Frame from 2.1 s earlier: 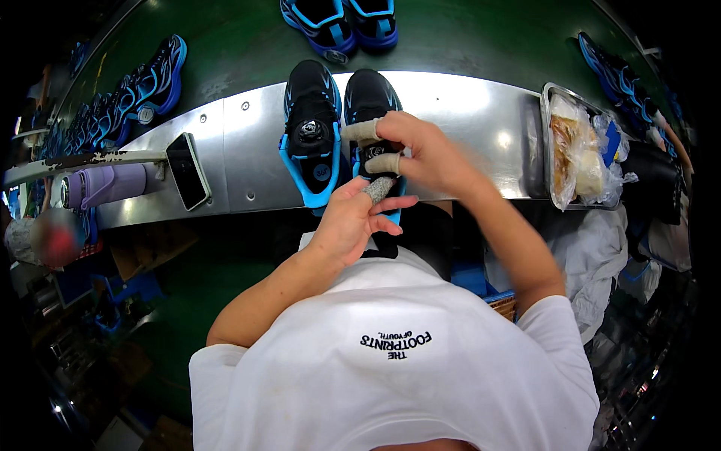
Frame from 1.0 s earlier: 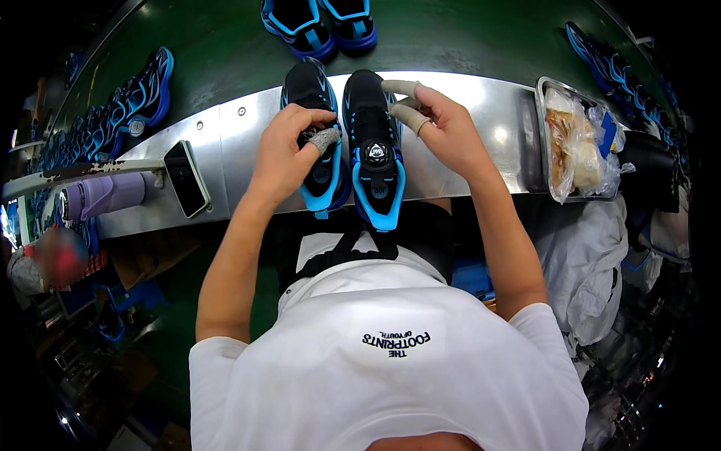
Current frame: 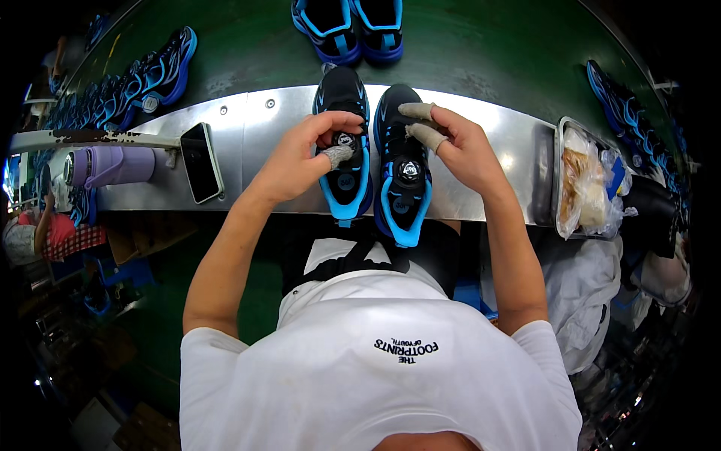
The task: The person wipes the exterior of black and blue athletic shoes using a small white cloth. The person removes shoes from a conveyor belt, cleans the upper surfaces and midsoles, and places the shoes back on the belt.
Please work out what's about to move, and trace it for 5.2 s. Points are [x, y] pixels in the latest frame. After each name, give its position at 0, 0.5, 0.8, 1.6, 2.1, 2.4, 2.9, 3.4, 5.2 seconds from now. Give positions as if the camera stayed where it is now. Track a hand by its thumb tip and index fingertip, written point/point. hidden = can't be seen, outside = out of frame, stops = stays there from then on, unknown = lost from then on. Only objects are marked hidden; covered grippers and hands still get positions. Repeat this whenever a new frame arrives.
black and blue sneaker (left foot): [342, 143] [341, 141] [338, 140] [338, 141] [343, 141] [336, 142] [326, 143] [332, 151] outside
black and blue sneaker (left foot): [326, 28] [326, 28] [326, 28] [326, 28] [326, 28] [326, 28] [326, 28] [326, 28] [326, 136]
black and blue sneaker (right foot): [379, 26] [379, 26] [379, 26] [379, 26] [379, 26] [379, 26] [379, 26] [379, 26] [389, 144]
left hand: [355, 162]/[357, 127] [348, 156]/[352, 119] [348, 161]/[356, 130] [335, 147]/[325, 141] [337, 158]/[336, 140] [325, 163]/[331, 137] [336, 160]/[354, 129] [326, 173]/[360, 135] [355, 215]/[365, 187]
right hand: [416, 130]/[406, 110] [417, 132]/[407, 112] [422, 140]/[412, 120] [353, 174]/[353, 107] [354, 170]/[347, 117] [358, 157]/[346, 119] [378, 139]/[368, 122] [424, 179]/[418, 140] [400, 168]/[387, 110]

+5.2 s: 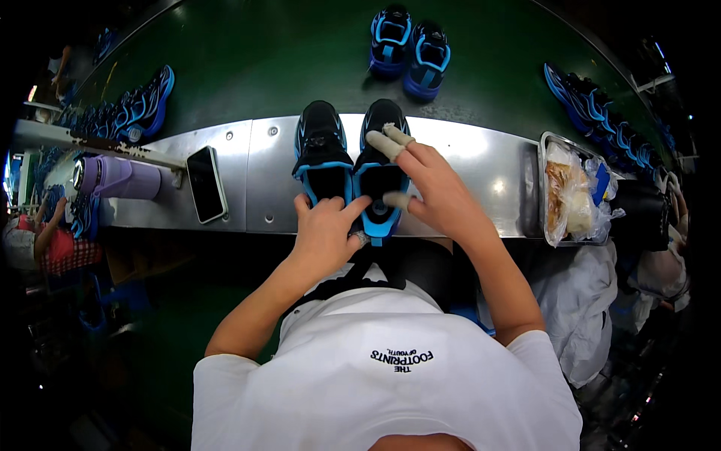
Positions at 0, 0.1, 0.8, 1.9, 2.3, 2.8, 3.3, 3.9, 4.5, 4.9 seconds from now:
left hand: [351, 236]/[360, 209] [342, 228]/[345, 205] [338, 170]/[346, 139] [320, 189]/[335, 165] [338, 187]/[340, 160] [330, 186]/[339, 167] [332, 183]/[332, 166] [325, 183]/[337, 163] [390, 197]/[401, 195] [392, 198]/[401, 197]
right hand: [392, 189]/[379, 135] [393, 174]/[378, 133] [388, 171]/[374, 138] [398, 191]/[380, 170] [383, 202]/[377, 179] [384, 182]/[381, 165] [389, 181]/[377, 156] [391, 177]/[380, 157] [386, 182]/[373, 146] [390, 178]/[377, 153]

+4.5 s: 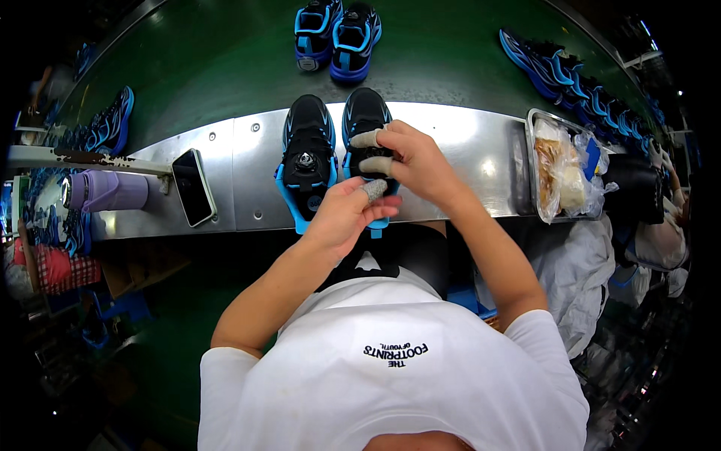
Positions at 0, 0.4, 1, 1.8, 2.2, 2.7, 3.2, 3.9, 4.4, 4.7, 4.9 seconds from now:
left hand: [377, 183]/[389, 180] [379, 184]/[389, 182] [376, 186]/[386, 184] [377, 185]/[386, 180] [376, 186]/[386, 181] [373, 186]/[385, 183] [375, 187]/[385, 187] [376, 187]/[387, 186] [313, 172]/[312, 147] [312, 172]/[316, 148] [310, 175]/[321, 147]
right hand: [372, 169]/[355, 132] [376, 164]/[360, 139] [373, 175]/[356, 150] [375, 164]/[360, 137] [373, 166]/[357, 133] [374, 169]/[353, 136] [378, 169]/[355, 136] [368, 176]/[355, 144] [403, 154]/[394, 137] [407, 153]/[397, 139] [412, 153]/[403, 139]

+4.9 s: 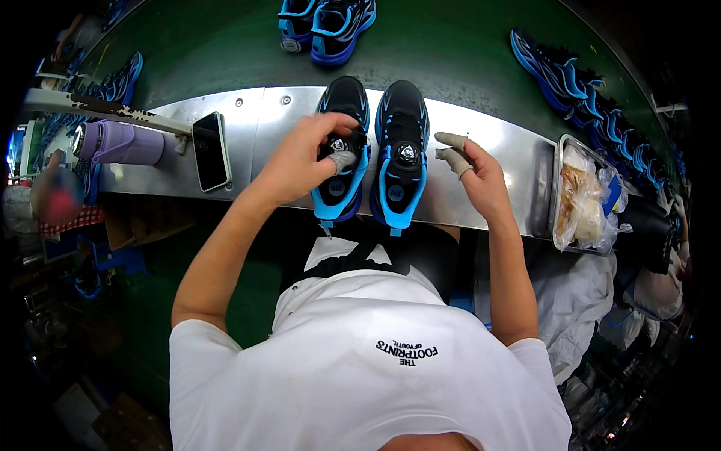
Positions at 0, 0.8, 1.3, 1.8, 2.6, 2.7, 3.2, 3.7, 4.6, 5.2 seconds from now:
black and blue sneaker (left foot): [340, 151] [340, 150] [338, 150] [336, 152] [331, 151] [327, 151] [331, 148] [355, 97] [341, 4] [341, 4]
black and blue sneaker (right foot): [400, 154] [400, 154] [400, 154] [400, 154] [400, 154] [400, 154] [400, 154] [409, 101] [385, 11] [385, 11]
black and blue sneaker (left foot): [541, 71] [541, 71] [541, 71] [541, 71] [541, 71] [541, 71] [541, 71] [541, 71] [507, 68] [365, 154]
black and blue sneaker (right foot): [567, 86] [567, 86] [567, 86] [567, 86] [567, 86] [567, 86] [567, 86] [567, 86] [539, 87] [443, 178]
left hand: [338, 158]/[354, 131] [331, 158]/[343, 125] [340, 162]/[350, 136] [338, 164]/[351, 134] [309, 180]/[321, 180] [309, 180]/[322, 180] [348, 205]/[354, 185] [397, 144]/[389, 119] [375, 186]/[387, 159] [347, 146]/[347, 109]
right hand: [446, 155]/[438, 139] [448, 162]/[439, 145] [447, 165]/[438, 150] [445, 158]/[435, 141] [336, 163]/[320, 141] [330, 162]/[324, 138] [337, 150]/[332, 124] [483, 153]/[473, 140] [523, 92]/[531, 83] [466, 193]/[471, 150]

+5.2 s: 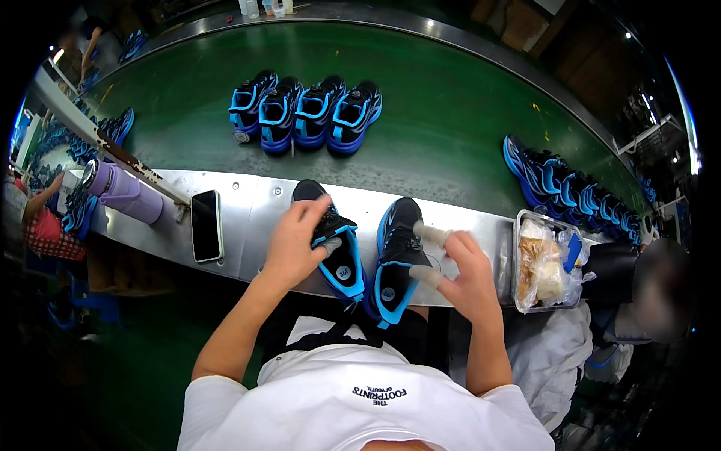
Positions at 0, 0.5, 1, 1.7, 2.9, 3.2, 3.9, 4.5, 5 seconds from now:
black and blue sneaker (left foot): [331, 241] [339, 246] [353, 255] [360, 258] [376, 240] [380, 240] [389, 242] [397, 242] [405, 250]
black and blue sneaker (right foot): [397, 260] [404, 267] [412, 266] [416, 270] [418, 271] [423, 270] [430, 274] [439, 273] [446, 279]
left hand: [320, 235]/[322, 203] [334, 256]/[354, 243] [359, 278]/[376, 258] [366, 280]/[381, 268] [394, 249]/[397, 241] [396, 248]/[397, 234] [393, 257]/[404, 239] [406, 257]/[421, 236] [423, 258]/[424, 249]
right hand: [417, 272]/[418, 236] [410, 262]/[406, 240] [422, 274]/[413, 248] [434, 290]/[423, 268] [418, 286]/[412, 271] [421, 288]/[412, 268] [435, 286]/[434, 268] [442, 287]/[441, 256] [448, 293]/[444, 271]

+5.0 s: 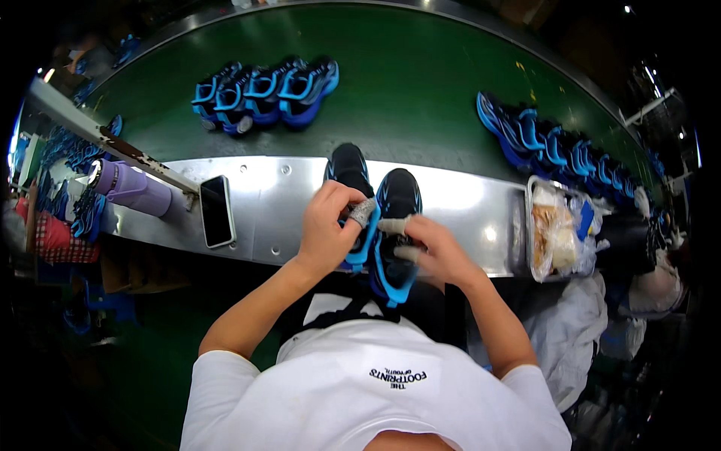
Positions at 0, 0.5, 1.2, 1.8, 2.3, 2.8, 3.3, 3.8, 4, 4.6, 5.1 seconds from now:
left hand: [364, 211]/[363, 202] [394, 259]/[403, 260] [399, 257]/[408, 252] [401, 255]/[410, 251] [400, 257]/[408, 252] [397, 259]/[406, 254] [394, 261]/[404, 254] [396, 276]/[402, 275] [351, 204]/[351, 181] [342, 216]/[360, 200] [348, 216]/[354, 187]
right hand: [399, 249]/[389, 224] [397, 241]/[390, 212] [399, 250]/[389, 230] [397, 241]/[390, 218] [400, 246]/[388, 217] [400, 242]/[385, 216] [402, 246]/[383, 216] [413, 226]/[412, 198] [434, 212]/[431, 190] [430, 221]/[422, 205] [429, 226]/[419, 211]

